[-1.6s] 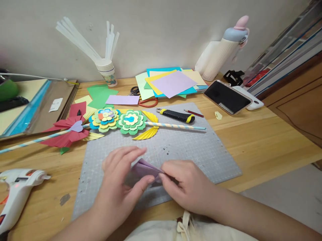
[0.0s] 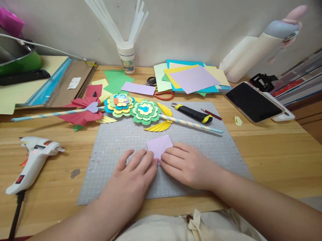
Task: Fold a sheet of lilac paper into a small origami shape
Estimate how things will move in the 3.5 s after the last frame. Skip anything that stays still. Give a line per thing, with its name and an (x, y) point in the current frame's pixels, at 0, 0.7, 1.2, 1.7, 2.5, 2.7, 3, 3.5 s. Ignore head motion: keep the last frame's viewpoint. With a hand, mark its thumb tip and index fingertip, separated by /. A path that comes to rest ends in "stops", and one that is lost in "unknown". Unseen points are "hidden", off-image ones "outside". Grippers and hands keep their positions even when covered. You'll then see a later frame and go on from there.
left hand: (146, 170)/(157, 163) (147, 172)/(159, 165) (145, 172)/(157, 163) (147, 177)/(156, 164) (147, 177)/(158, 164) (145, 174)/(159, 164) (144, 175)/(159, 165) (148, 175)/(159, 163)
right hand: (166, 166)/(163, 168) (163, 160)/(162, 162) (164, 161)/(162, 164) (165, 159)/(162, 161) (163, 157)/(163, 160) (165, 157)/(166, 161) (165, 157)/(165, 160) (167, 154)/(169, 159)

